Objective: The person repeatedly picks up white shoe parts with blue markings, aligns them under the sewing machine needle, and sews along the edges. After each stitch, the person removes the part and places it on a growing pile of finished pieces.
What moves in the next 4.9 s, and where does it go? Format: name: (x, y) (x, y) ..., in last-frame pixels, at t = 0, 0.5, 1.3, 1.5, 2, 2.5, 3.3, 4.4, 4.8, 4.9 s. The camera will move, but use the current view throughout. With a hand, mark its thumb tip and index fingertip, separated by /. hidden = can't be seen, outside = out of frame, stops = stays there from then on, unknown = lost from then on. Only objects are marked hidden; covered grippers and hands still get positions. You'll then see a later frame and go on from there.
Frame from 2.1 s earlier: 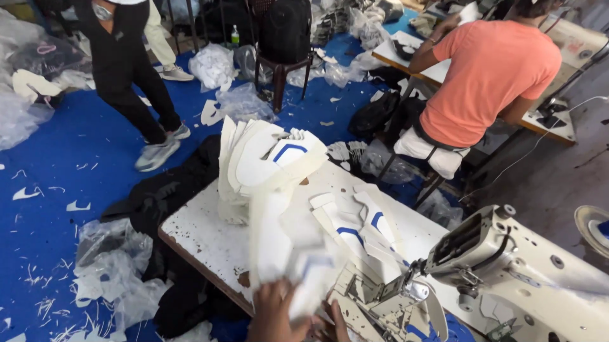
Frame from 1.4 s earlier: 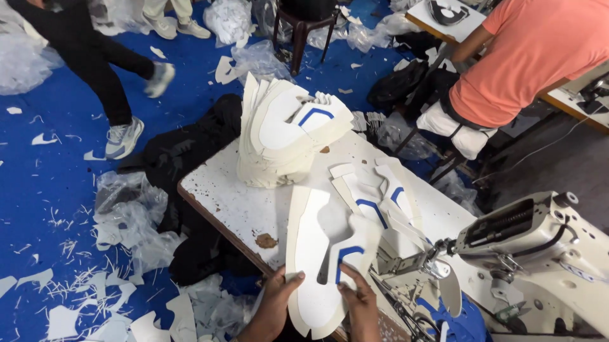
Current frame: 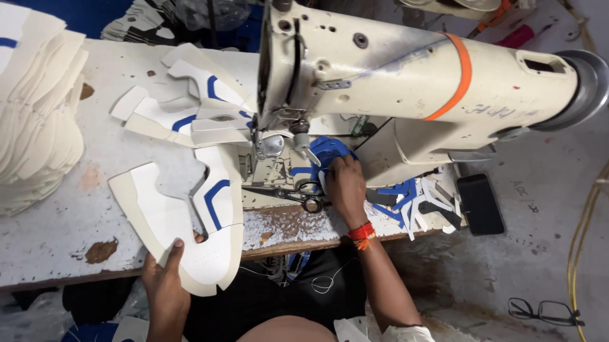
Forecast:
white shoe upper with blue stripe: (186, 220) (192, 232) (191, 239) (193, 239) (191, 239) (192, 238) (209, 228) (194, 246) (205, 249) (214, 248)
blue angled trim strip: hidden (261, 234) (165, 227) (166, 226) (170, 224) (191, 223) (212, 209) (203, 219) (224, 229) (237, 228)
left hand: (181, 243)/(177, 233) (177, 255)/(170, 243) (178, 253)/(177, 244) (178, 251)/(179, 243) (184, 252)/(178, 242) (193, 260)/(185, 239) (214, 251)/(218, 235) (193, 269)/(205, 251) (196, 271)/(214, 255) (203, 266)/(223, 248)
right hand: (331, 173)/(334, 168) (279, 233)/(269, 224) (181, 231)/(169, 226) (181, 232)/(169, 227) (193, 222)/(178, 216) (194, 228)/(186, 214) (215, 214)/(200, 195) (211, 224)/(198, 203) (233, 231)/(226, 207) (246, 231)/(244, 205)

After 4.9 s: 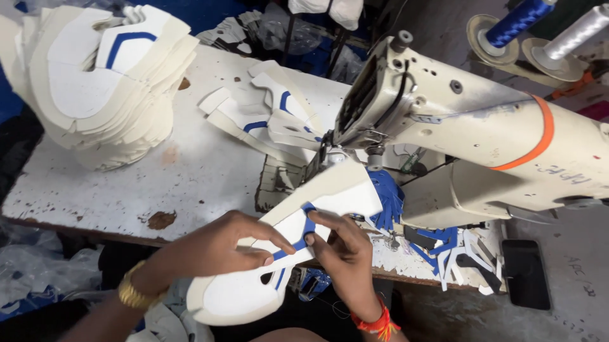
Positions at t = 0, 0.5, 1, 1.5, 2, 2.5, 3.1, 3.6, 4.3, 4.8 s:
white shoe upper with blue stripe: (281, 247) (282, 201) (276, 187) (271, 188) (295, 201) (308, 199) (335, 201) (345, 197) (340, 193) (335, 190)
blue angled trim strip: (304, 234) (308, 191) (301, 181) (300, 175) (315, 176) (317, 158) (322, 162) (323, 163) (322, 160) (319, 156)
left hand: (270, 261)/(290, 249) (278, 198)/(297, 195) (272, 177)/(289, 178) (270, 176)/(289, 177) (292, 192)/(308, 181) (304, 187)/(314, 172) (326, 198)/(328, 180) (329, 197)/(331, 178) (327, 197)/(328, 177) (322, 190)/(324, 175)
right hand: (310, 238)/(313, 214) (318, 195)/(324, 176) (313, 190)/(317, 171) (311, 186)/(315, 165) (317, 200)/(323, 170) (332, 192)/(323, 166) (382, 196)/(385, 181) (374, 213)/(377, 199) (357, 216)/(364, 195) (352, 210)/(362, 190)

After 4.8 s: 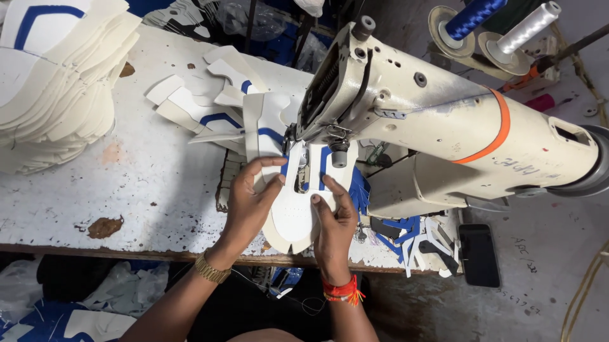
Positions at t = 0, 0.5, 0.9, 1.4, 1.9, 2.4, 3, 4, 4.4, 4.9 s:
white shoe upper with blue stripe: (297, 178) (295, 157) (299, 145) (280, 143) (274, 145) (272, 142) (264, 169) (278, 177) (279, 167) (282, 154)
blue angled trim strip: (281, 143) (284, 120) (284, 118) (269, 128) (263, 133) (257, 128) (246, 181) (284, 190) (286, 173) (292, 162)
black-handled scissors: hidden hidden (316, 223) (288, 227) (243, 202) (257, 209) (284, 205) stops
white shoe upper with two blue stripes: (221, 133) (221, 133) (228, 98) (216, 99) (215, 107) (189, 89) (195, 95) stops
left hand: (283, 179)/(286, 163) (281, 150)/(281, 138) (254, 136)/(236, 119) (233, 138)/(227, 126) (232, 157)/(223, 144) (187, 136)/(163, 121) (280, 161)/(280, 153) (279, 182)/(275, 154) (279, 163)/(277, 139) (279, 139)/(283, 119)
right hand: (315, 198)/(326, 177) (317, 168)/(326, 149) (336, 208)/(335, 194) (313, 248)/(307, 223) (249, 230)/(252, 199) (273, 239)/(272, 201) (304, 208)/(303, 168) (308, 197)/(296, 170) (306, 186)/(297, 158) (315, 180)/(300, 140)

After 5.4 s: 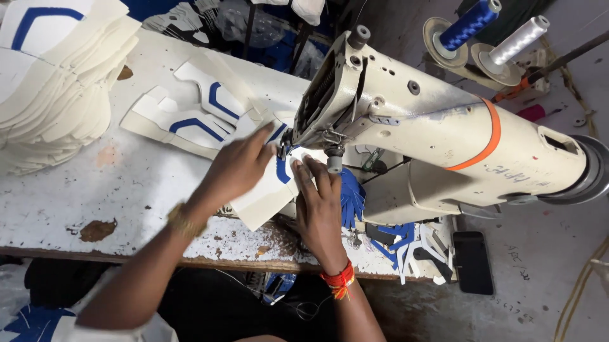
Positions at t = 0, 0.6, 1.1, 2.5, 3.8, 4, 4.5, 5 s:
white shoe upper with blue stripe: (266, 166) (262, 163) (261, 140) stops
blue angled trim strip: (281, 166) (280, 164) (287, 149) hidden hidden hidden hidden hidden
black-handled scissors: (288, 226) (288, 226) (288, 226) (295, 214) (288, 220) stops
white shoe upper with blue stripe: (29, 43) (29, 43) (29, 43) (34, 82) (182, 237) stops
blue angled trim strip: hidden hidden hidden hidden (236, 240) (179, 235) (165, 230) (164, 232)
left hand: (274, 152)/(275, 134) (268, 164)/(265, 139) (288, 141)/(294, 130) (21, 145)/(15, 141) (165, 263)/(170, 255) (167, 264)/(173, 257) (161, 261)/(166, 251) (172, 262)/(163, 248)
right hand: (304, 197)/(296, 160) (304, 193)/(293, 156) (304, 195)/(298, 157) (309, 234)/(313, 218) (251, 248)/(247, 241) (196, 241)/(186, 237) (175, 237)/(169, 232) (172, 237)/(167, 234)

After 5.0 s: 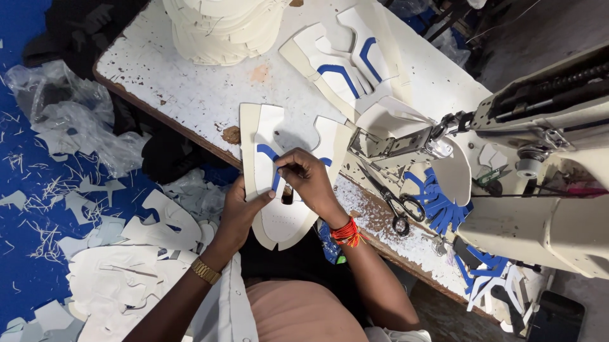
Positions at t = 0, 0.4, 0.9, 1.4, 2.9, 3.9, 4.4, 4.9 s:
white shoe upper with blue stripe: (285, 177) (289, 184) (298, 189) (301, 186) (309, 192) (375, 180) (370, 159) (370, 152)
blue angled trim strip: (276, 164) (286, 169) (297, 175) (299, 167) (312, 173) (392, 178) (393, 161) (393, 157)
left hand: (272, 193)/(267, 178) (276, 201)/(272, 183) (287, 212)/(286, 191) (292, 207)/(298, 197) (296, 212)/(305, 198) (362, 175)/(382, 180) (371, 149)/(383, 156) (369, 143)/(380, 151)
right hand: (281, 172)/(278, 167) (312, 169)/(311, 148) (298, 185)/(308, 163) (300, 178)/(297, 163) (315, 184)/(311, 167) (398, 185)/(410, 167) (402, 175)/(413, 155) (402, 172)/(419, 151)

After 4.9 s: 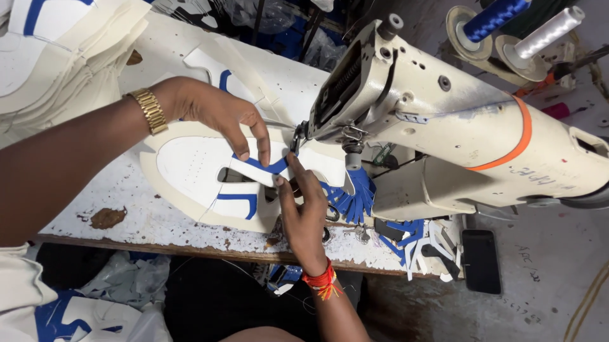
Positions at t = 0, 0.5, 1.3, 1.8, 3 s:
white shoe upper with blue stripe: (236, 178) (258, 189) (300, 182) (303, 182) (307, 175)
blue angled trim strip: (272, 168) (288, 158) (297, 144) stops
left hand: (244, 165)/(263, 166) (261, 173)/(278, 163) (289, 176)/(299, 159) (295, 178)/(301, 159) (294, 183)/(300, 162)
right hand: (284, 180)/(292, 154) (283, 188)/(298, 155) (324, 175)/(307, 149) (363, 205)/(338, 193) (323, 206)/(334, 194)

